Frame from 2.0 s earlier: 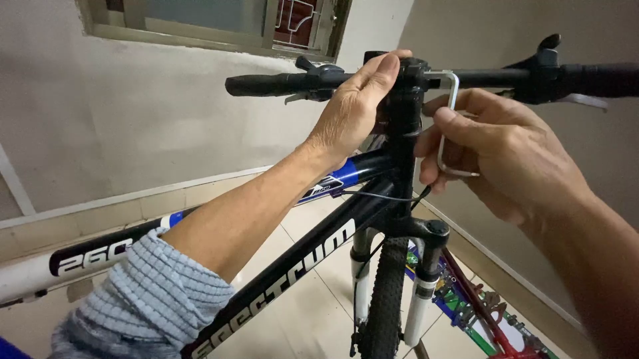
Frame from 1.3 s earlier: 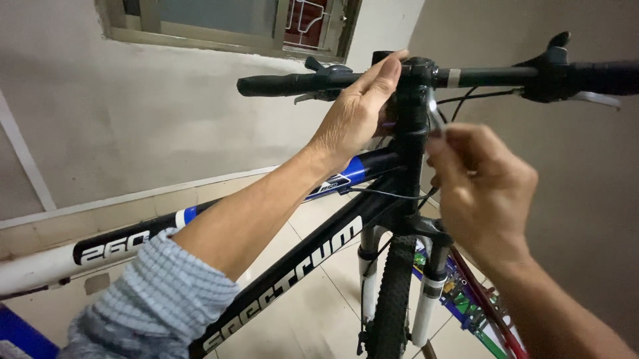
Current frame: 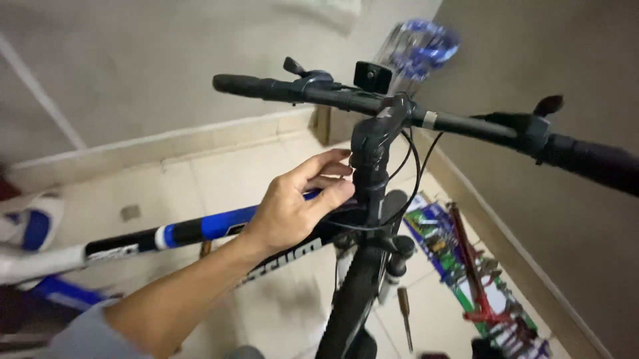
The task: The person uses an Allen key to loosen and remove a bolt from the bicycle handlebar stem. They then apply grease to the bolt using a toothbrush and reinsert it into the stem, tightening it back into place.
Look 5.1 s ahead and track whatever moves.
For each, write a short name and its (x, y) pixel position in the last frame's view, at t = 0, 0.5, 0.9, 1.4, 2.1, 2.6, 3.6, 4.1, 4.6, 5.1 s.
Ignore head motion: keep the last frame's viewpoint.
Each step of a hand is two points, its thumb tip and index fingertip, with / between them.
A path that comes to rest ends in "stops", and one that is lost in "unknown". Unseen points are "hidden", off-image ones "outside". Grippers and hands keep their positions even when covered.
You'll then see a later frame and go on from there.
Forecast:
silver double-bent Allen key: hidden hidden (559, 295) (559, 269) (352, 258) (295, 250) (305, 228) (305, 232) (304, 231) (289, 233)
black, blue and white bicycle: (257, 191) (248, 233) (248, 257) (237, 239) (204, 229) stops
left hand: (353, 189)/(348, 155) (347, 203)/(345, 191) (329, 214)/(327, 198) (315, 249)/(315, 228) (345, 262)/(349, 254) (301, 237)/(305, 236) (297, 223)/(304, 216) (296, 224)/(303, 219) (296, 221)/(300, 215) (258, 195)/(254, 154)

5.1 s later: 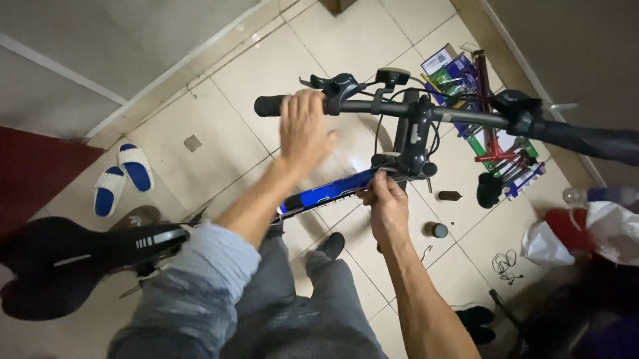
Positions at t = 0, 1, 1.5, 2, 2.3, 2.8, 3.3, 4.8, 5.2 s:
silver double-bent Allen key: (380, 172) (412, 165) (411, 164) (415, 170) (408, 172) (407, 161) (406, 131) (395, 150) (386, 148)
black, blue and white bicycle: (329, 190) (375, 175) (380, 176) (370, 175) (352, 185) stops
left hand: (334, 134)/(323, 97) (380, 192)/(374, 167) (364, 188)/(367, 171) (367, 183)/(371, 152) (401, 186)/(412, 152) (405, 171)/(409, 157) (409, 145)/(401, 171) (398, 160)/(399, 156) (397, 158)/(398, 160)
right hand: (382, 170)/(371, 185) (419, 163)/(400, 184) (413, 164)/(394, 193) (421, 175)/(404, 170) (417, 175)/(410, 172) (440, 159)/(459, 141) (414, 168)/(432, 142) (417, 181)/(441, 145) (404, 176)/(403, 169)

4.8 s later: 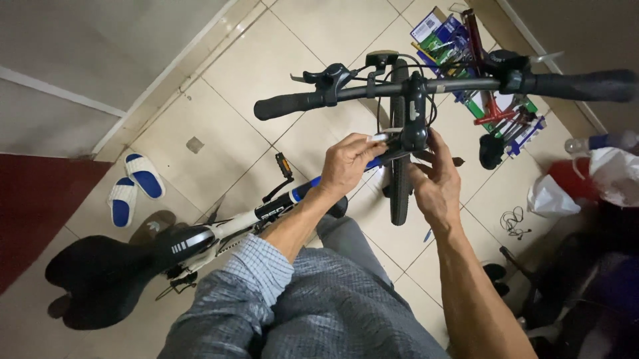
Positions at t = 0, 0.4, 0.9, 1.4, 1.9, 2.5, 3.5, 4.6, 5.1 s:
silver double-bent Allen key: (380, 138) (372, 135) (368, 141) (393, 158) (393, 159) (397, 158) (376, 138) (384, 112) (383, 100)
left hand: (383, 147)/(385, 143) (383, 145)/(386, 147) (384, 165)/(390, 152) (386, 156)/(393, 149) (389, 158)/(396, 151) (391, 160)/(394, 158) (387, 155)/(394, 155) (384, 122)/(389, 136) (381, 115)/(384, 125)
right hand: (404, 168)/(428, 127) (392, 164)/(392, 155) (398, 155)/(391, 157) (403, 163)/(427, 159) (418, 157)/(450, 121) (549, 119)/(579, 88) (534, 120)/(566, 104) (533, 126)/(563, 115) (528, 140)/(567, 130)

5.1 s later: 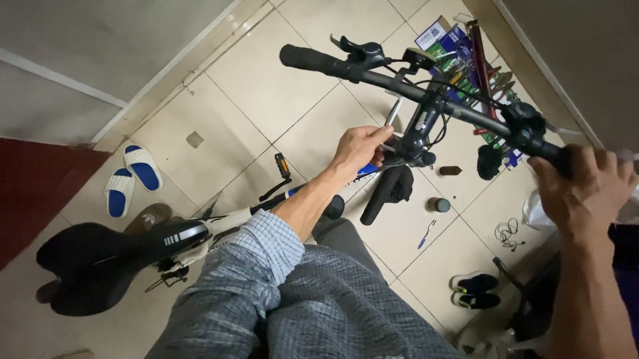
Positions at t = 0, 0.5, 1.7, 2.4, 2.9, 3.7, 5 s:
silver double-bent Allen key: (392, 117) (393, 116) (395, 126) (396, 145) (366, 164) (373, 162) (416, 147)
black, blue and white bicycle: (319, 189) (314, 186) (340, 183) (336, 196) (333, 197) (347, 192) (353, 194)
left hand: (389, 131)/(392, 141) (389, 132)/(394, 139) (392, 153)/(396, 140) (403, 155)/(393, 160) (385, 154)/(397, 157) (376, 155)/(398, 146) (410, 152)/(416, 143)
right hand: (532, 162)/(570, 153) (529, 173)/(570, 167) (534, 191)/(573, 187) (499, 256)/(525, 269) (502, 254)/(528, 263) (499, 252)/(525, 274) (500, 254)/(529, 276)

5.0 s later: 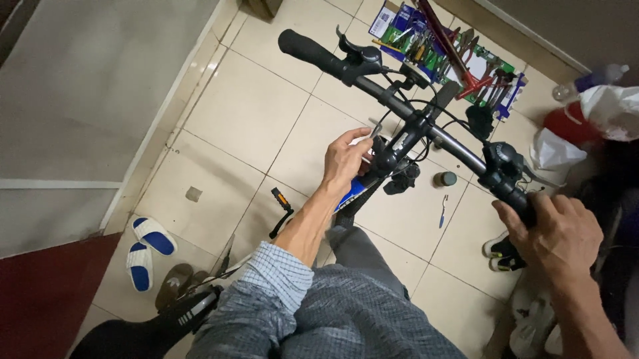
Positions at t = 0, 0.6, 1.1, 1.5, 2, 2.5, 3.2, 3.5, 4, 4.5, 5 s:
silver double-bent Allen key: (372, 136) (364, 151) (331, 182) (343, 173) (344, 171) (381, 122) (376, 123) (372, 135) (371, 142) (365, 159) (338, 174)
left hand: (368, 143)/(372, 132) (364, 160)/(368, 154) (369, 154)/(353, 172) (350, 161)/(365, 156) (346, 164)/(360, 149) (367, 135)/(371, 150) (364, 139)/(371, 147) (367, 145)/(367, 140) (363, 161)/(365, 143) (368, 154)/(366, 155) (372, 152)/(366, 160)
right hand: (500, 205)/(538, 215) (500, 202)/(538, 211) (502, 202)/(538, 216) (500, 203)/(535, 212) (501, 201)/(538, 211) (508, 201)/(544, 213) (504, 198)/(539, 208) (503, 197)/(538, 209) (496, 199)/(533, 202) (504, 194)/(540, 203) (507, 196)/(541, 204)

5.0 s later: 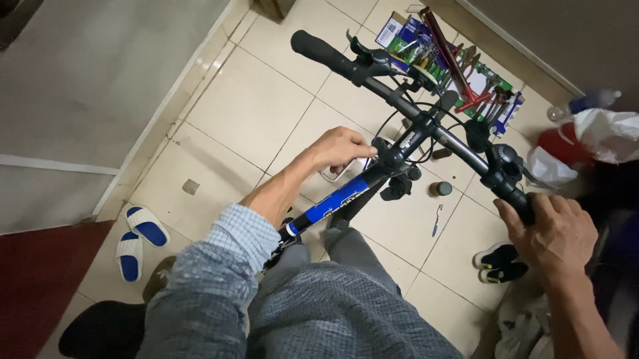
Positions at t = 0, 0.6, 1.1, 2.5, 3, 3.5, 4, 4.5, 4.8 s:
silver double-bent Allen key: (338, 174) (345, 171) (370, 152) (374, 137) (367, 162) (338, 179) (345, 169) (357, 143) (355, 127)
black, blue and white bicycle: (332, 202) (331, 206) (344, 199) (336, 202) (335, 203) (333, 205) (335, 203) (324, 207) (321, 208)
left hand: (373, 153)/(367, 161) (351, 164)/(367, 143) (361, 142)/(373, 146) (363, 157)/(371, 141) (368, 158)/(371, 158) (358, 158)/(353, 169) (349, 163)/(362, 146) (352, 140)/(360, 149) (349, 142)/(358, 144)
right hand: (503, 203)/(535, 212) (504, 204)/(538, 210) (507, 201)/(541, 211) (506, 200)/(541, 213) (505, 200)/(541, 211) (505, 196)/(540, 199) (509, 194)/(545, 194) (503, 185)/(537, 187) (506, 180)/(539, 181)

